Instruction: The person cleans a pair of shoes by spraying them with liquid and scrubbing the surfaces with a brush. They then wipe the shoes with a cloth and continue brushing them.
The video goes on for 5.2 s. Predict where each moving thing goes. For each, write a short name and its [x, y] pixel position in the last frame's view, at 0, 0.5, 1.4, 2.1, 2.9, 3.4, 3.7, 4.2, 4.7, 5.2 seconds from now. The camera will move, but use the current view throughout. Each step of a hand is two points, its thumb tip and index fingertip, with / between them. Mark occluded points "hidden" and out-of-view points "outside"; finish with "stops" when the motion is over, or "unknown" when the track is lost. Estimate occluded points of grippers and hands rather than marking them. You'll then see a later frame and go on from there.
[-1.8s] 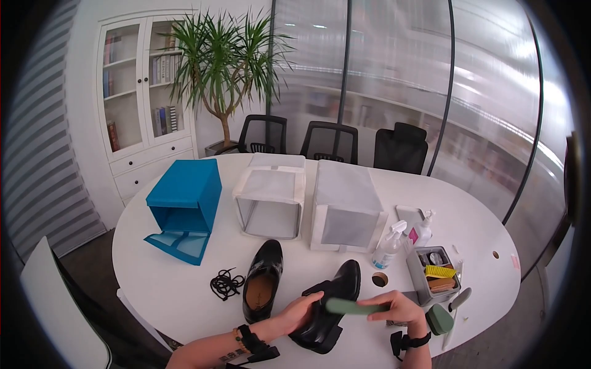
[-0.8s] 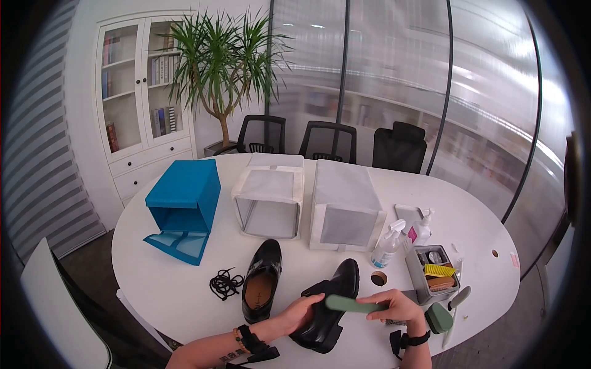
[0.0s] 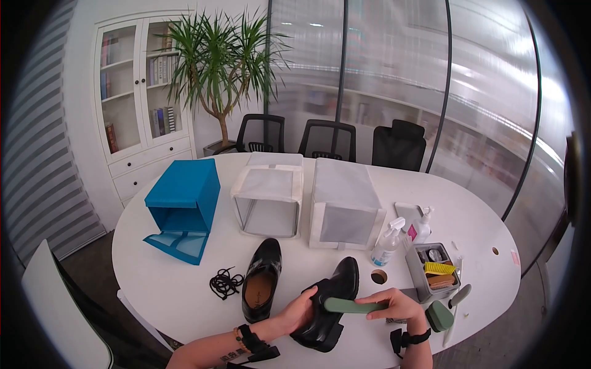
green long-handled shoe brush: [355, 307] [357, 304] [358, 300] [353, 310] [358, 293] stops
right hand: [367, 318]/[357, 301] [368, 316]/[359, 298] [368, 315]/[359, 298] [367, 316]/[356, 301] [366, 307]/[360, 289] stops

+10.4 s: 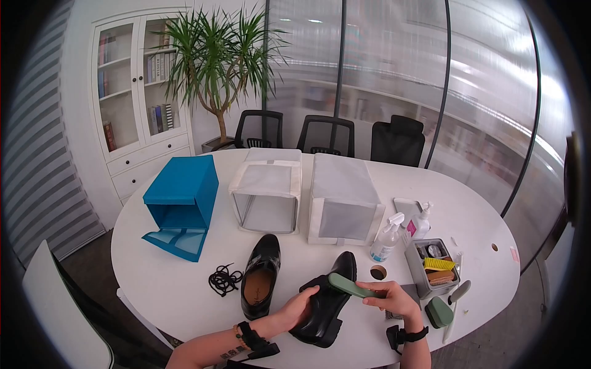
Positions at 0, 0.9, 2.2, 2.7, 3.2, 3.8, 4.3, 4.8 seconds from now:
right hand: [364, 303]/[357, 284] [362, 303]/[357, 283] [362, 302]/[357, 283] [362, 303]/[357, 283] [374, 283]/[358, 285] [370, 293]/[357, 282] stops

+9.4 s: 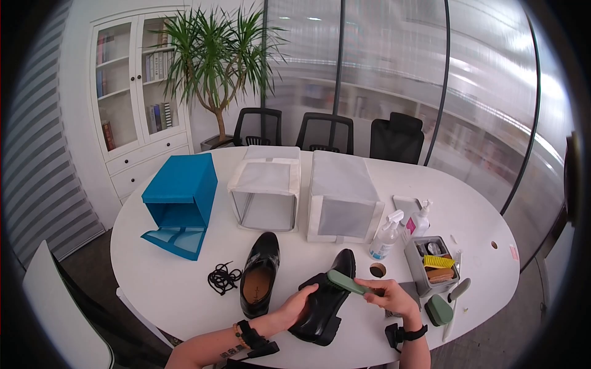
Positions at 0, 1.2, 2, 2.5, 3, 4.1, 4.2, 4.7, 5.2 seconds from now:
green long-handled shoe brush: [355, 287] [352, 302] [358, 290] [360, 287] [354, 294] [356, 303] [358, 297] [366, 285] [363, 302]
left hand: [316, 285]/[327, 291] [315, 277]/[335, 286] [306, 277]/[328, 288] [313, 280]/[336, 285] [315, 283]/[331, 286] [318, 286]/[335, 289] [317, 286]/[335, 289] [316, 296]/[324, 302] [315, 301]/[332, 298]
right hand: [365, 297]/[356, 281] [367, 313]/[353, 299] [367, 305]/[356, 289] [369, 303]/[359, 287] [365, 306]/[356, 293] [369, 310]/[358, 297] [370, 308]/[359, 297] [374, 297]/[366, 285] [375, 301]/[365, 294]

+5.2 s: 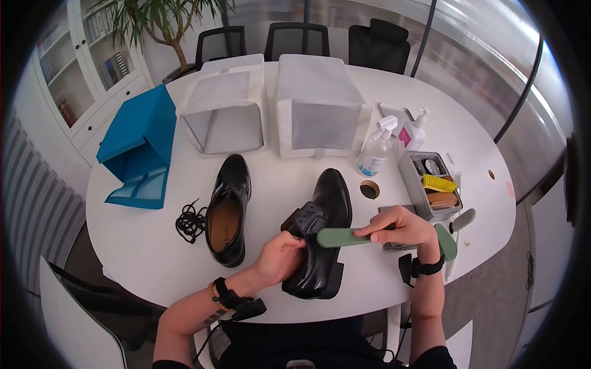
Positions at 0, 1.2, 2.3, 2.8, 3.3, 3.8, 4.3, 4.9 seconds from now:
black leather shoe: [321, 233] [322, 233] [321, 233] [323, 234] [323, 232] [316, 223] stops
green long-handled shoe brush: [356, 236] [357, 227] [353, 248] [350, 208] [343, 221] [348, 239] [341, 250] [341, 252]
left hand: [296, 237]/[317, 232] [305, 244]/[319, 243] [302, 240]/[323, 229] [297, 222]/[327, 228] [293, 215]/[324, 221] [291, 209]/[317, 212] [291, 211]/[316, 214] [293, 210]/[320, 213]
right hand: [371, 235]/[357, 226] [370, 234]/[358, 222] [373, 250]/[357, 241] [360, 239]/[345, 220] [361, 241]/[344, 220] [367, 250]/[351, 234] [363, 266]/[343, 257] [362, 258]/[343, 244]

